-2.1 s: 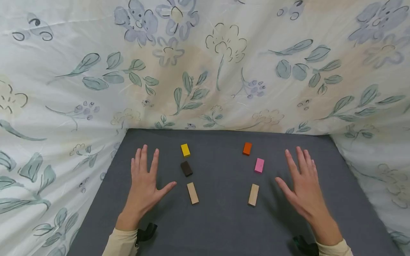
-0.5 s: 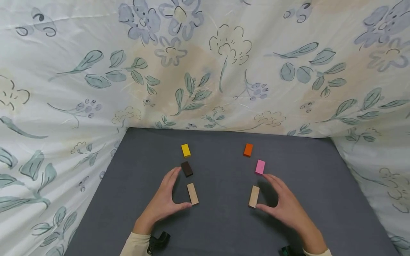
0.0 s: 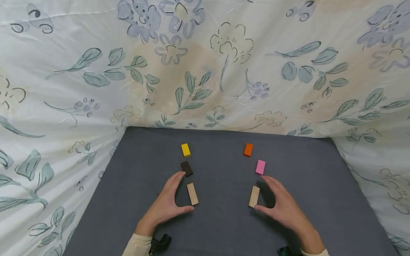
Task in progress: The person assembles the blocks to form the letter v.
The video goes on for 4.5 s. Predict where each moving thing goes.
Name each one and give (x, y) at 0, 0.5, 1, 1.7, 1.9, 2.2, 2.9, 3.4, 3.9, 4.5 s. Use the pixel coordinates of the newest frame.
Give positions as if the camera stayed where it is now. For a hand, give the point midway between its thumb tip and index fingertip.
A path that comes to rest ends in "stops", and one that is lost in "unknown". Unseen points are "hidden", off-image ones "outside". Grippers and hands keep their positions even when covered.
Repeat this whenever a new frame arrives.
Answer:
plain wooden block: (193, 194) (193, 194) (193, 194) (193, 193) (193, 193) (194, 192) (199, 191) (203, 190) (206, 189) (208, 190)
plain wooden block: (254, 197) (254, 197) (254, 197) (254, 195) (254, 195) (254, 195) (250, 194) (245, 192) (241, 190) (236, 190)
left hand: (190, 190) (192, 191) (194, 192) (195, 193) (195, 193) (195, 192) (200, 191) (205, 190) (208, 190) (210, 190)
right hand: (259, 192) (257, 195) (255, 195) (256, 197) (256, 197) (256, 196) (252, 195) (247, 194) (243, 192) (238, 192)

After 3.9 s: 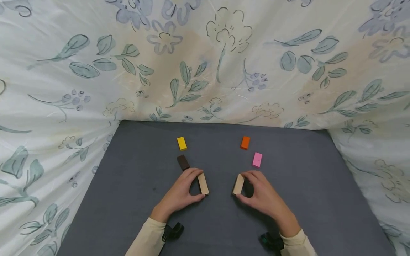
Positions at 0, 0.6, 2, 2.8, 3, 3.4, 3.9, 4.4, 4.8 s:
plain wooden block: (203, 183) (205, 185) (215, 184) (215, 183) stops
plain wooden block: (238, 184) (233, 184) (227, 185) stops
left hand: (205, 184) (207, 185) (217, 184) (218, 183) (218, 183) (218, 183) (228, 203) (229, 204) (230, 206)
right hand: (240, 186) (235, 186) (229, 187) (228, 185) (228, 185) (228, 184) (233, 184) (234, 184) (241, 177)

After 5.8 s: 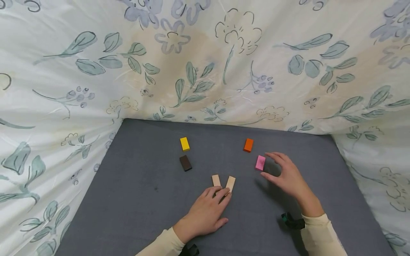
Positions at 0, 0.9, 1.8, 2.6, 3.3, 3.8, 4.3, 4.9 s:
pink block: (260, 163) (260, 163) (260, 163) (259, 164) (254, 165) (253, 166) (248, 166) (244, 166)
right hand: (266, 165) (264, 163) (264, 164) (263, 165) (259, 166) (257, 167) (253, 167) (248, 167)

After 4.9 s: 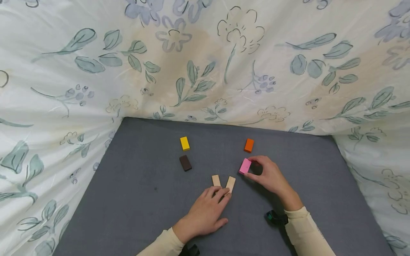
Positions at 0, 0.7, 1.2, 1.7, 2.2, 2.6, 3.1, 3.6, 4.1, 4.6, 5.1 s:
pink block: (245, 166) (242, 167) (239, 168) (237, 169) stops
right hand: (249, 168) (246, 168) (242, 169) (240, 170) (238, 171) (237, 172) (237, 172) (239, 171) (240, 171) (242, 168) (249, 161)

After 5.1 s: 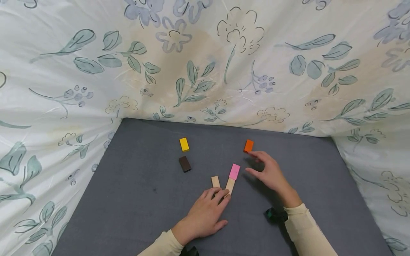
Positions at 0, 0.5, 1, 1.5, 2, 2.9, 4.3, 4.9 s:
right hand: (249, 162) (254, 155) (258, 151) (256, 147) (255, 146) (252, 146) (253, 148) (252, 150)

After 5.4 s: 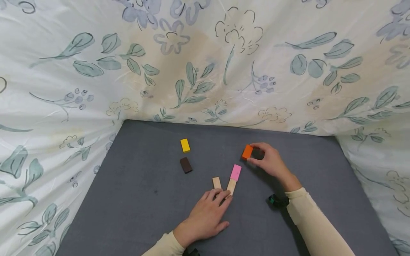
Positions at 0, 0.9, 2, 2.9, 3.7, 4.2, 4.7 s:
orange block: (247, 153) (244, 155) (240, 158) stops
left hand: (233, 213) (233, 213) (233, 213) (233, 213) (233, 211) (233, 199) (199, 172)
right hand: (251, 153) (248, 156) (243, 159) (243, 159) (246, 157) (249, 154) (254, 159)

